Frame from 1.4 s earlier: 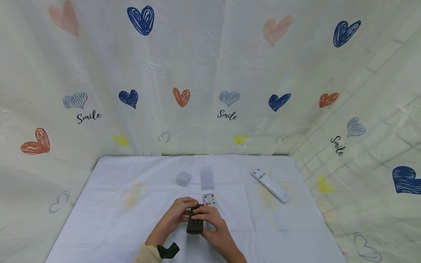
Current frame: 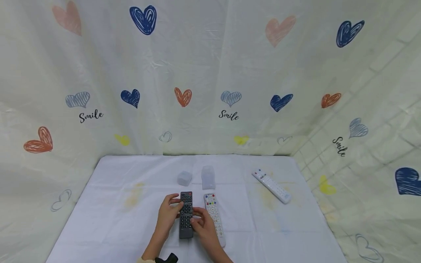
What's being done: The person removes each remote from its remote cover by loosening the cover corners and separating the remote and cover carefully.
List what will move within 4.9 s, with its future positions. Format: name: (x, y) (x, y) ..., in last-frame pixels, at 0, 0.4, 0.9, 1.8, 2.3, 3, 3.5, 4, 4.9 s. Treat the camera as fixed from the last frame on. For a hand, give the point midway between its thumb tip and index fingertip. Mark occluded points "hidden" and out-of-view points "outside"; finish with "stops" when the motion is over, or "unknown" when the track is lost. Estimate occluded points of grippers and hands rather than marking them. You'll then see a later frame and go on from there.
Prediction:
black remote control: (186, 215) (180, 217) stops
white remote with printed back label: (272, 186) (272, 186) (272, 186) (272, 186) (272, 186) (272, 186) (271, 185) (273, 187) (275, 200)
translucent silicone remote cover: (272, 186) (272, 186) (272, 186) (272, 186) (272, 186) (272, 186) (271, 185) (273, 187) (275, 200)
left hand: (186, 199) (181, 205) (180, 208) (196, 198) (236, 198) (257, 191) (265, 193) (268, 193) (273, 199)
right hand: (197, 213) (190, 216) (188, 218) (224, 204) (257, 194) (285, 188) (287, 193) (288, 194) (287, 202)

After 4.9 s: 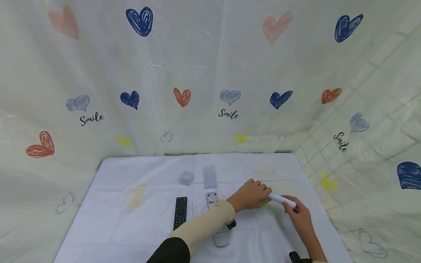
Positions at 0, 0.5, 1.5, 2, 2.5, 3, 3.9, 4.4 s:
white remote with printed back label: (276, 198) (267, 200) (227, 206) (225, 213) (222, 218) (220, 220) (221, 224) (219, 218)
translucent silicone remote cover: (276, 198) (267, 200) (227, 206) (225, 213) (222, 218) (220, 220) (221, 224) (219, 218)
left hand: (275, 197) (268, 202) (238, 192) (232, 195) (229, 199) (227, 201) (227, 202) (223, 197)
right hand: (289, 200) (283, 197) (244, 193) (241, 196) (237, 196) (236, 198) (237, 199) (229, 203)

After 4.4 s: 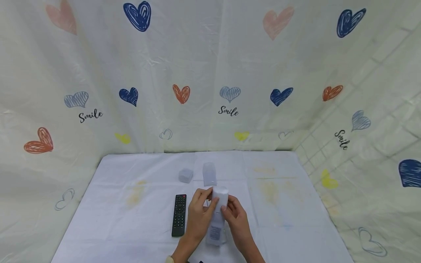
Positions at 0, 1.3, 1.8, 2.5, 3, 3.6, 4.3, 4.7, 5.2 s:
white remote with printed back label: (218, 216) (217, 222) (217, 220) (218, 218) (220, 216) (210, 217) (204, 225) stops
translucent silicone remote cover: (218, 216) (216, 222) (217, 220) (217, 218) (218, 215) (210, 217) (204, 227) (202, 232) (202, 233)
left hand: (222, 195) (215, 192) (215, 193) (217, 196) (216, 193) (211, 202) (205, 209) (203, 219) (202, 220)
right hand: (228, 201) (225, 207) (225, 208) (227, 208) (228, 207) (224, 210) (216, 215) (214, 225) (215, 227)

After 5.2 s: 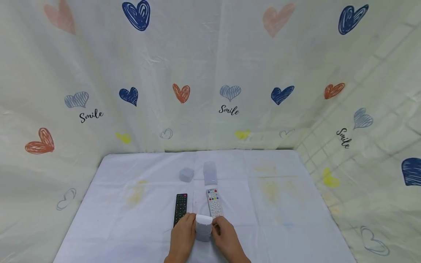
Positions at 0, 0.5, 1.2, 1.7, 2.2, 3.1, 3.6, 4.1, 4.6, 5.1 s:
white remote with printed back label: (203, 227) (204, 224) (202, 227) (204, 224) (204, 225) (205, 222) (205, 221) (203, 222) (208, 213) (220, 201)
translucent silicone remote cover: (203, 232) (204, 232) (202, 235) (203, 235) (204, 236) (203, 235) (203, 235) (202, 235) (204, 231) (208, 220)
left hand: (203, 219) (203, 217) (201, 228) (201, 234) unknown
right hand: (216, 227) (216, 225) (214, 234) (217, 235) (218, 238) (215, 242) (214, 240) (210, 228) (216, 208) (232, 193)

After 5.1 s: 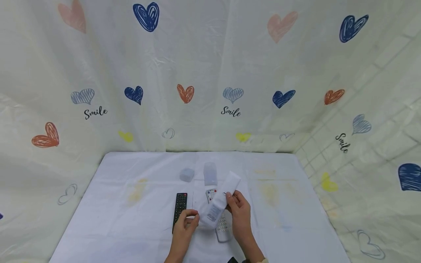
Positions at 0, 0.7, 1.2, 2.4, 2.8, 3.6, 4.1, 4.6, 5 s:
white remote with printed back label: (220, 200) (222, 190) (224, 189) (224, 194) (226, 191) (226, 194) (225, 194) (227, 197) (230, 198)
translucent silicone remote cover: (209, 218) (209, 205) (210, 206) (210, 211) (213, 208) (214, 210) (214, 211) (214, 213) (218, 215)
left hand: (203, 213) (214, 212) (215, 216) (214, 222) (218, 219) (213, 212) (215, 217) (215, 221) (220, 225)
right hand: (232, 192) (235, 183) (237, 180) (238, 182) (240, 181) (238, 182) (238, 183) (240, 184) (243, 182)

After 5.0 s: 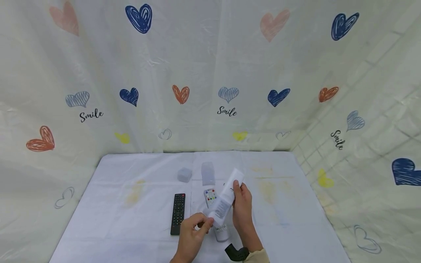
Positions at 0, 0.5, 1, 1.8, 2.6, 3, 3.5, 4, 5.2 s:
white remote with printed back label: (226, 197) (228, 199) (229, 199) (231, 197) (237, 195) (238, 196) (238, 195) (238, 195) (242, 198)
translucent silicone remote cover: (215, 215) (217, 217) (219, 217) (220, 218) (221, 217) (219, 215) (219, 215) (219, 216) (224, 224)
left hand: (217, 224) (219, 226) (219, 229) (220, 230) (221, 224) (226, 226) (226, 226) (226, 229) (216, 215)
right hand: (239, 181) (240, 181) (242, 181) (245, 180) (250, 182) (253, 184) stops

